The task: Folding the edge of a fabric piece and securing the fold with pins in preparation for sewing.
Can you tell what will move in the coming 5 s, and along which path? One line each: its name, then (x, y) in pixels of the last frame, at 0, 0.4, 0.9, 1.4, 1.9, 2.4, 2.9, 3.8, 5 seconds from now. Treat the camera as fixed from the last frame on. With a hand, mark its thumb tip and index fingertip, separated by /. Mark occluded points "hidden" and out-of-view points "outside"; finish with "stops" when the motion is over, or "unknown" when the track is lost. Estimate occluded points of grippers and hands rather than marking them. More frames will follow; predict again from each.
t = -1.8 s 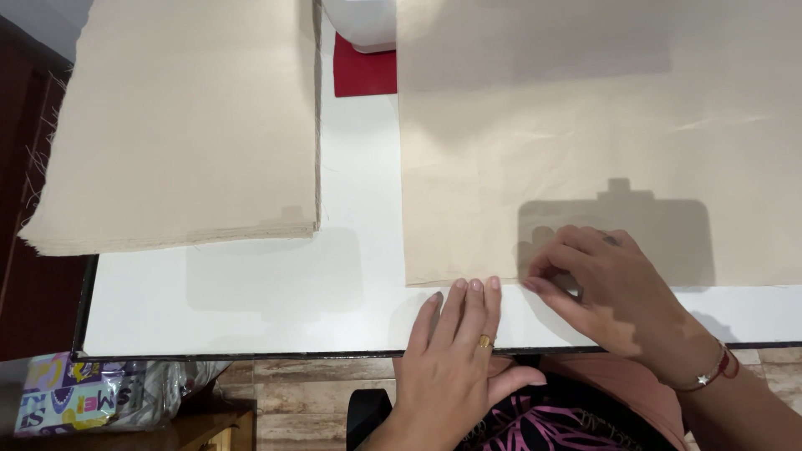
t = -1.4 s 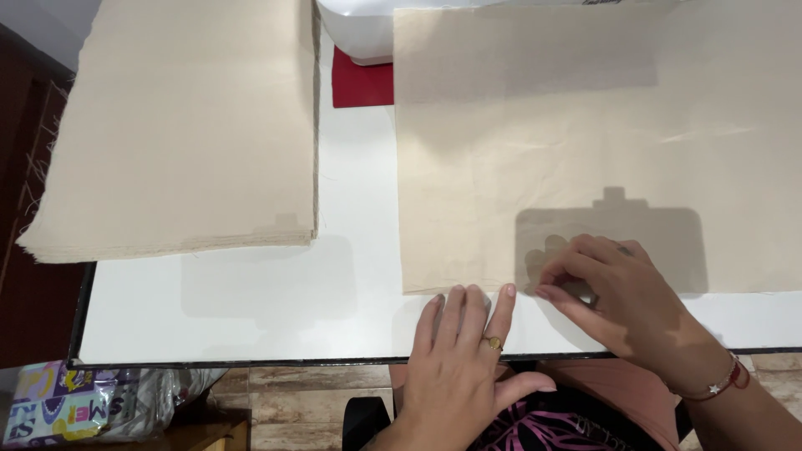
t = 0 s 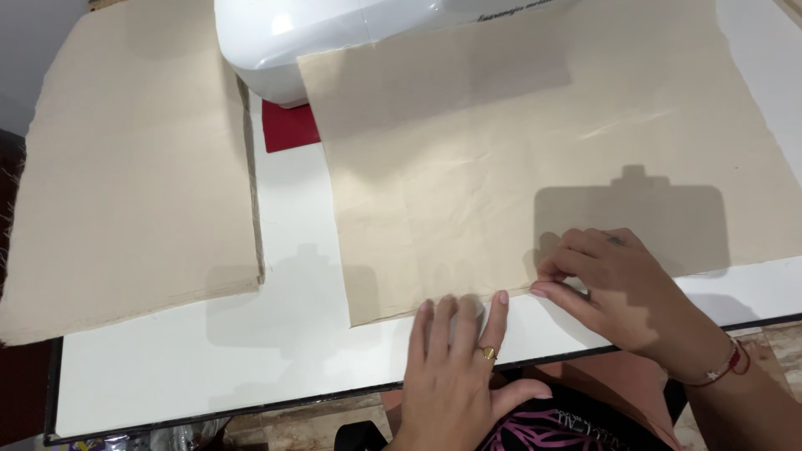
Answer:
beige fabric piece: (545, 153) (548, 154) (553, 155) (520, 160) (507, 164) (506, 164) (504, 162) (499, 166) (495, 167)
left hand: (556, 391)/(500, 294) (575, 391)/(525, 289) (593, 383)/(533, 290) (556, 380)/(516, 295) (571, 382)/(519, 298) (595, 381)/(552, 288) (615, 382)/(556, 289) (648, 377)/(598, 281) (697, 356)/(657, 269)
right hand: (540, 284)/(554, 288) (550, 291)/(564, 289) (573, 290)/(587, 285) (552, 296)/(561, 291) (543, 299)/(559, 290) (563, 283)/(582, 284) (592, 283)/(597, 289) (633, 282)/(641, 279) (683, 272)/(688, 273)

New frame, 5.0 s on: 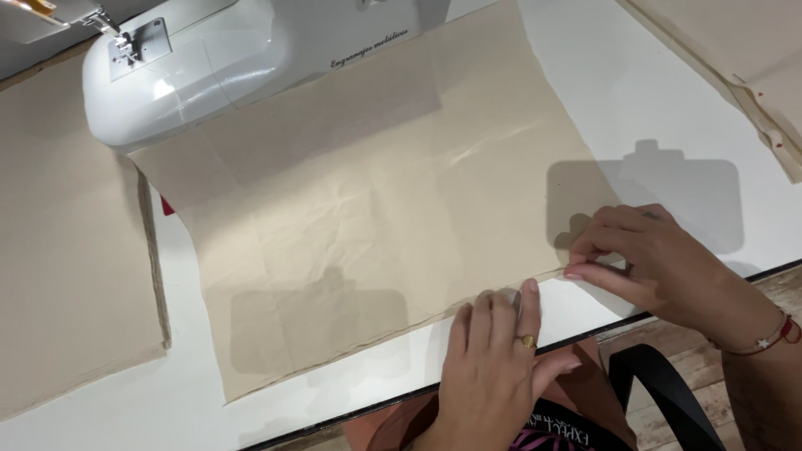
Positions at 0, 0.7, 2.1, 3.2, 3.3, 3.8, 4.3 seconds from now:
beige fabric piece: (382, 198) (376, 204) (374, 204) (361, 212) (367, 214) (376, 186) (364, 221)
left hand: (581, 359)/(530, 281) (608, 357)/(550, 280) (654, 346)/(597, 258) (670, 335)/(618, 246) (668, 335)/(620, 247) (458, 398)/(434, 337) (305, 367)/(272, 333)
right hand: (573, 274)/(580, 273) (598, 264)/(604, 258) (626, 254)/(629, 253) (658, 270)/(625, 245) (658, 269)/(634, 246) (640, 229)/(628, 203) outside

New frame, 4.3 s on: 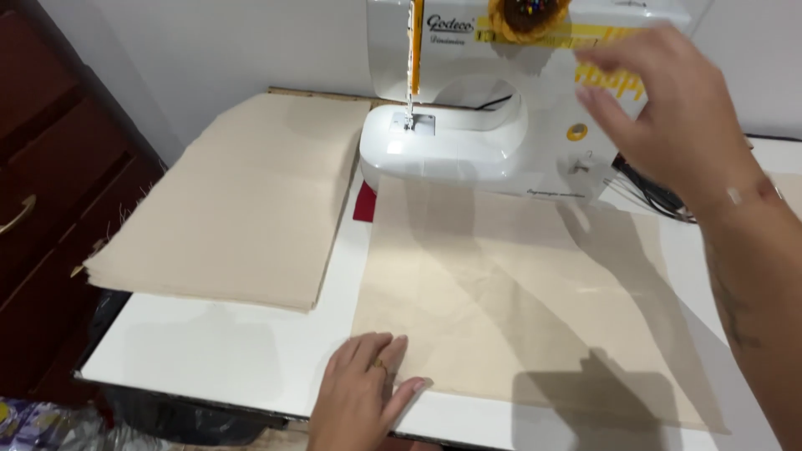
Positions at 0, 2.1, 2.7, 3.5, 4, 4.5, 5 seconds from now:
beige fabric piece: (526, 294) (517, 292) (519, 292) (513, 290) (504, 284) (504, 290) (478, 293)
dark-headed sewing pins: hidden hidden hidden (507, 210) (511, 318) (506, 324) (506, 324)
left hand: (422, 381)/(401, 341) (413, 374)/(399, 348) (412, 373)/(398, 347) (411, 374)/(398, 342) (387, 374)/(395, 342) (364, 408)/(373, 394) (345, 383)/(342, 392)
right hand: (588, 92)/(579, 58) (557, 6)/(556, 7) unknown

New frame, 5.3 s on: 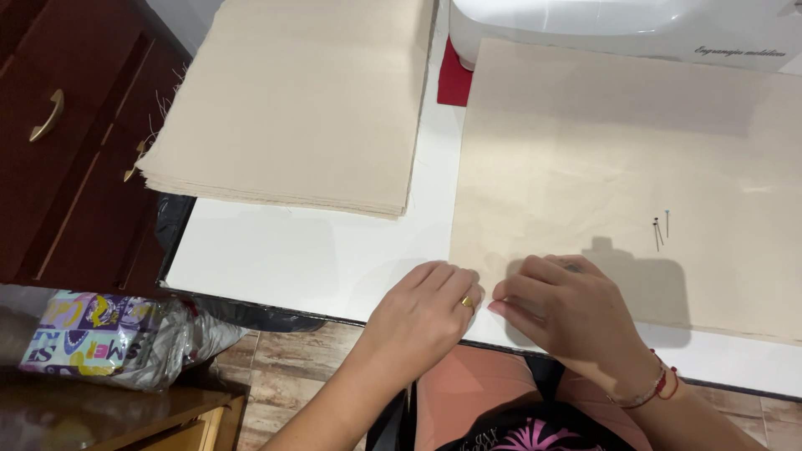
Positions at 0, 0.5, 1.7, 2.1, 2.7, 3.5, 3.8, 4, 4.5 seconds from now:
beige fabric piece: (639, 190) (635, 186) (632, 184) (638, 185) (657, 187) (659, 190) (656, 187) (652, 184) (645, 184)
blue-headed sewing pin: (668, 222) (668, 222) (668, 222) (668, 222) (668, 222) (667, 220) (545, 292) (537, 292) (527, 290)
left hand: (457, 284)/(459, 307) (462, 277)/(450, 287) (501, 330)/(478, 282) (525, 366)/(507, 285) (521, 390)/(533, 294) (515, 388)/(531, 295) (519, 388)/(531, 293) (526, 389)/(534, 289) (516, 357)/(487, 282)
right hand: (496, 303)/(508, 304) (494, 287)/(504, 293) (514, 293)/(529, 292) (526, 297)/(550, 297) (580, 282)/(583, 284) (680, 232)/(671, 237) (566, 304)/(558, 295) (552, 305)/(550, 298) (546, 293)/(540, 297)

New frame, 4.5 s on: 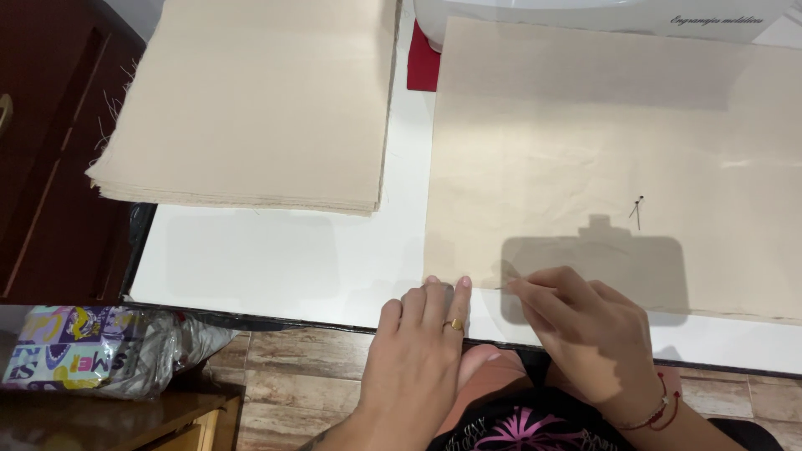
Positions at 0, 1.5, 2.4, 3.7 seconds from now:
beige fabric piece: (620, 169) (640, 173) (657, 177) (654, 178)
left hand: (498, 353)/(465, 279) (507, 338)/(487, 286) (457, 335)/(436, 283) (599, 378)/(563, 303)
right hand: (525, 287)/(519, 292) (524, 276)/(515, 287) (540, 331)/(526, 286) (591, 304)/(614, 311)

